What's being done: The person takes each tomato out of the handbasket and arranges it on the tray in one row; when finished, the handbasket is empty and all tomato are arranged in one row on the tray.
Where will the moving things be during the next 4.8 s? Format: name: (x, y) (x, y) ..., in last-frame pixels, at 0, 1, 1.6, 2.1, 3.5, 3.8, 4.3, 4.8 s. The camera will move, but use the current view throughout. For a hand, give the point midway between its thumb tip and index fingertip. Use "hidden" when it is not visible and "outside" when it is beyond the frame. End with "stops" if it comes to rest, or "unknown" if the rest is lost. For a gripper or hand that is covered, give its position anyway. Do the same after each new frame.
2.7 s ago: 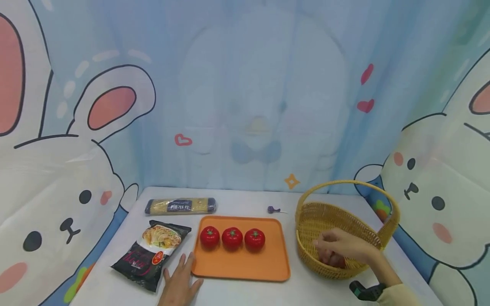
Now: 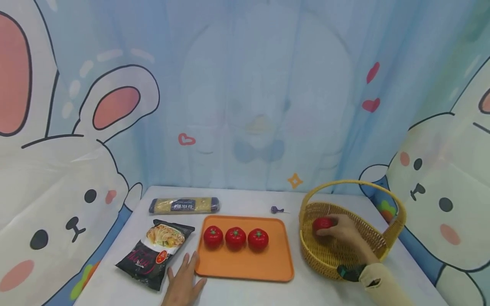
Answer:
red tomato: (322, 226) (320, 220) (311, 220) (293, 221) (280, 238) stops
right hand: (332, 222) (328, 214) (319, 214) (302, 215) (292, 230) stops

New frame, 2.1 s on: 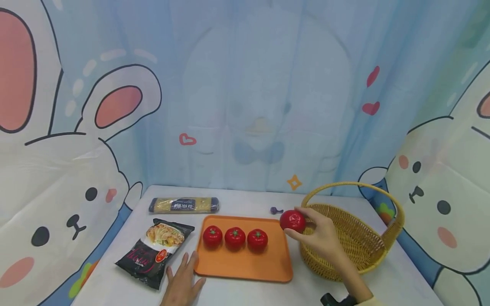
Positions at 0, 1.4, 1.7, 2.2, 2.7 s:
red tomato: (292, 222) (279, 239) stops
right hand: (302, 216) (291, 231) stops

